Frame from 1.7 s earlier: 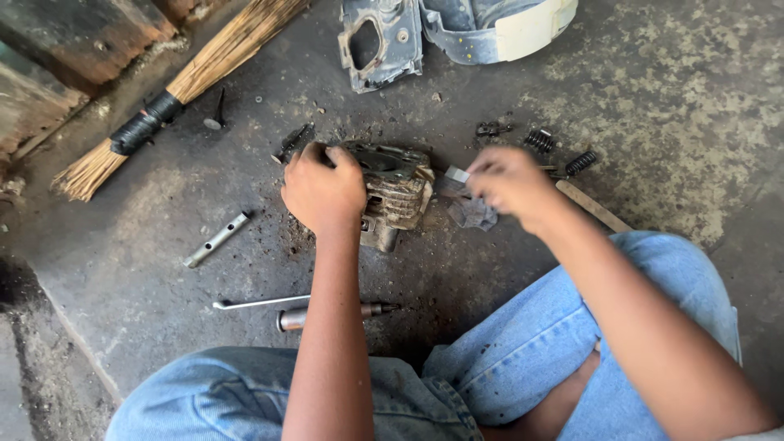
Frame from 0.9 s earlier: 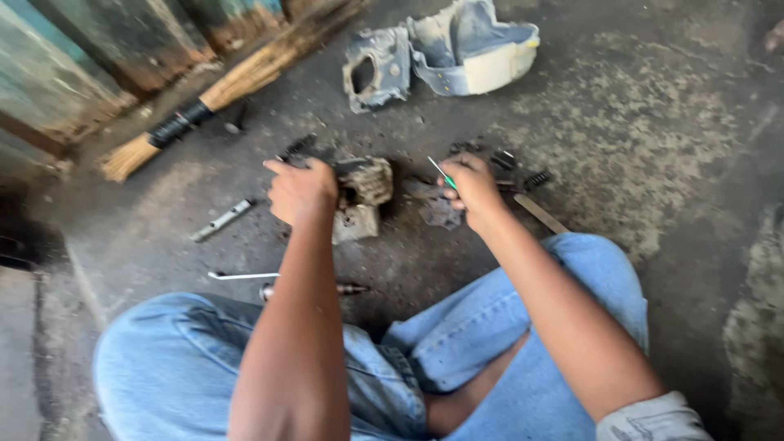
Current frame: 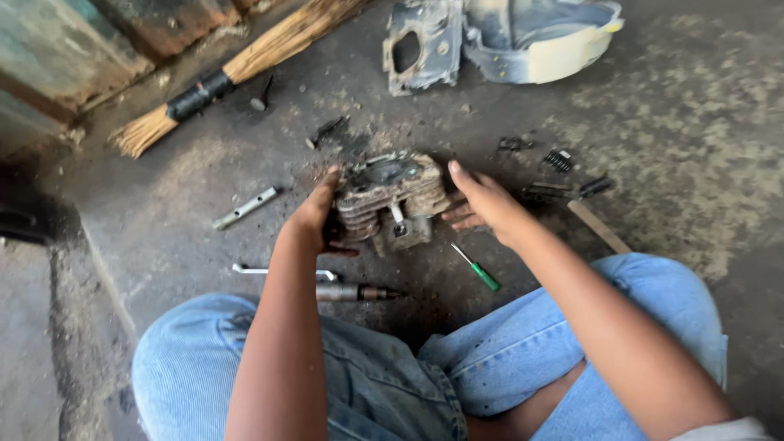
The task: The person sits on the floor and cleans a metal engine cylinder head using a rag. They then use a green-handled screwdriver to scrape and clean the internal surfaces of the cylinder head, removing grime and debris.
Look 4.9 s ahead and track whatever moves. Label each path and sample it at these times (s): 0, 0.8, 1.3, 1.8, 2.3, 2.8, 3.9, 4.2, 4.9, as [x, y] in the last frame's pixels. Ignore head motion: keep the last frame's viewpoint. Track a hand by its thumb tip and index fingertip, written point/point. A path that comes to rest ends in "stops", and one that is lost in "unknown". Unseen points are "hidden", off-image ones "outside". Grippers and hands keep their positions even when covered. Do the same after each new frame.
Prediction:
finned metal cylinder head: [388, 200] [365, 169] [378, 171] [348, 137] [358, 158] [388, 180] [397, 187] [397, 185] [384, 186]
small green-handled screwdriver: [478, 269] [478, 269] [478, 269] [478, 269] [478, 269] [478, 269] [478, 269] [478, 269] [449, 218]
left hand: [332, 168]/[347, 194] [381, 167]/[332, 149] [387, 170]/[338, 145] [357, 145]/[308, 127] [363, 156]/[318, 143] [393, 174]/[346, 159] [404, 167]/[375, 128] [401, 167]/[372, 127] [370, 170]/[339, 111]
right hand: [454, 166]/[447, 176] [481, 148]/[489, 116] [486, 151]/[486, 133] [485, 151]/[484, 141] [484, 150]/[484, 141] [476, 163]/[476, 154] [446, 234]/[457, 224] [446, 252]/[463, 243] [441, 238]/[446, 248]

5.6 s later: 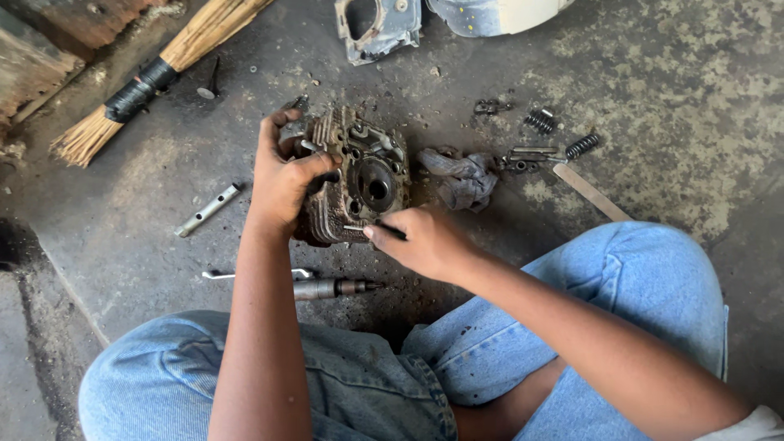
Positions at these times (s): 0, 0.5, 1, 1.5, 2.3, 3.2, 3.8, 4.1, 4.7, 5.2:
finned metal cylinder head: [352, 175] [353, 170] [355, 172] [362, 171] [366, 179] [371, 185] stops
small green-handled screwdriver: [381, 229] [384, 223] [396, 222] [400, 219] [394, 214] [409, 193] [416, 192] [427, 194] [443, 197] [428, 195]
left hand: [329, 162]/[300, 112] [320, 151]/[286, 124] [335, 150]/[297, 116] [348, 149]/[305, 114] [369, 161]/[322, 107] [371, 169]/[324, 113] [372, 170]/[319, 108] [367, 171]/[329, 119] [375, 176]/[340, 129] [370, 162]/[347, 133]
right hand: [369, 234]/[386, 242] [376, 217]/[398, 252] [392, 220]/[413, 251] [397, 221]/[422, 232] [389, 225]/[402, 207] [397, 186]/[427, 192] [405, 197]/[432, 192] [470, 146]/[456, 156] [440, 201]/[432, 194] [425, 200]/[420, 190]

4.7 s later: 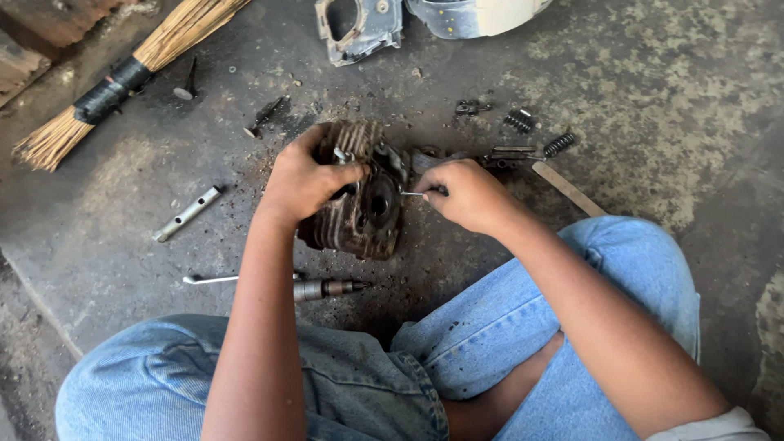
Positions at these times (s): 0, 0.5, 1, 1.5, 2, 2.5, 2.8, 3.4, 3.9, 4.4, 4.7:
small green-handled screwdriver: [429, 192] [413, 192] [413, 210] [412, 212] [406, 217] [408, 221] [407, 224] [400, 233] [400, 234] [406, 238] [410, 233]
left hand: [361, 173]/[324, 126] [356, 159]/[332, 130] [368, 147]/[342, 129] [367, 149]/[339, 133] [370, 150]/[340, 132] [367, 147]/[342, 133] [367, 148]/[343, 127] [368, 150]/[339, 129] [367, 149]/[336, 125] [369, 152]/[339, 130] [368, 152]/[336, 131]
right hand: [425, 196]/[417, 190] [411, 196]/[405, 186] [412, 216]/[410, 210] [410, 221]/[408, 215] [407, 227]/[404, 219] [408, 229]/[407, 221] [408, 230]/[406, 223] [402, 238]/[400, 230] [404, 236]/[401, 225] [409, 238]/[408, 229] [407, 231]/[407, 222]

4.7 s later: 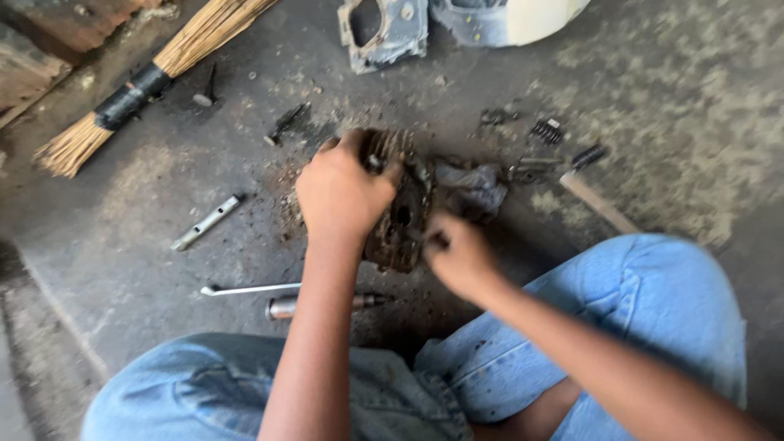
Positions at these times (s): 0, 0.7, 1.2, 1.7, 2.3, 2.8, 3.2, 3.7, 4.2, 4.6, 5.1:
finned metal cylinder head: [392, 200] [391, 200] [394, 213] [394, 213] [394, 213] [394, 209] [395, 211] [392, 208] [397, 223] [398, 223] [398, 208]
small green-handled screwdriver: [434, 244] [432, 238] [451, 231] [465, 242] [456, 234] [448, 208] [444, 210] [442, 219] [450, 222] [454, 222] [445, 223]
left hand: [398, 164]/[364, 141] [399, 162]/[364, 141] [384, 104]/[340, 91] [377, 75]/[331, 72] [340, 50]/[282, 46] [414, 194]/[353, 143] [405, 172]/[360, 155] [399, 168]/[363, 151] [396, 180]/[369, 152] [399, 186]/[369, 156] [405, 195]/[363, 151]
right hand: [431, 241]/[431, 232] [440, 244]/[435, 236] [446, 233]/[446, 231] [462, 249]/[466, 247] [453, 240]/[455, 233] [448, 212]/[445, 198] [451, 219]/[450, 210] [441, 222]/[439, 214] [443, 224]/[445, 214] [451, 225]/[451, 213] [442, 227]/[441, 219]

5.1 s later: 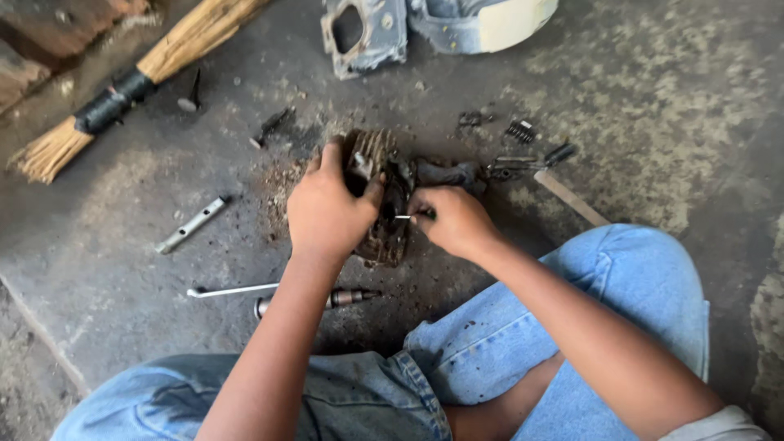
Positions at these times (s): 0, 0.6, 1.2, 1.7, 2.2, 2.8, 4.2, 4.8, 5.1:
finned metal cylinder head: [371, 197] [376, 189] [378, 197] [375, 195] [374, 195] [375, 189] [330, 204] [329, 202] [327, 192]
small green-handled screwdriver: [420, 216] [419, 225] [426, 228] [422, 228] [414, 236] [424, 217] [433, 189] [432, 195] [426, 202]
left hand: [379, 185]/[337, 142] [377, 179]/[344, 137] [380, 183]/[345, 144] [377, 182]/[342, 140] [378, 178]/[343, 136] [377, 178]/[344, 133] [306, 176]/[292, 144] [299, 172]/[290, 140] [292, 161]/[285, 140]
right hand: [417, 219]/[416, 212] [418, 234]/[414, 225] [427, 239]/[422, 229] [420, 241]/[416, 232] [412, 242]/[412, 238] [419, 220]/[421, 210] [427, 189]/[424, 178] [424, 196]/[421, 186] [418, 204]/[416, 196]

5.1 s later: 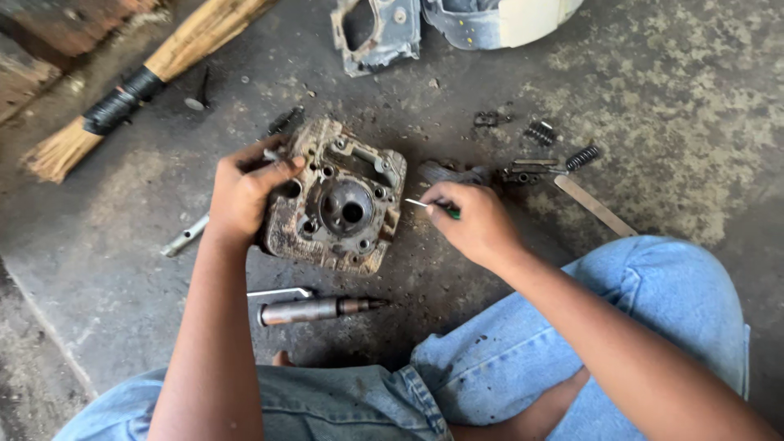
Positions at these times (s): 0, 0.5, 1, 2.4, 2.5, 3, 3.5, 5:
finned metal cylinder head: [333, 197] [331, 197] [334, 189] [368, 171] [368, 172] [369, 185] [384, 191] [375, 178]
small green-handled screwdriver: [437, 208] [422, 226] [414, 233] [425, 211] [425, 210] [430, 221] [476, 177] [468, 172]
left hand: [296, 166]/[290, 143] [295, 163]/[284, 140] [295, 156]/[266, 124] [366, 151]/[318, 151] [365, 151]/[316, 161] [363, 170]/[323, 209] [316, 209]/[315, 208] [351, 169]/[298, 135]
right hand: [429, 210]/[426, 202] [416, 231]/[413, 222] [408, 234]/[414, 231] [408, 220]/[418, 215] [401, 219]/[413, 213] [431, 216]/[434, 216] [461, 187]/[465, 196] [448, 171]/[455, 183]

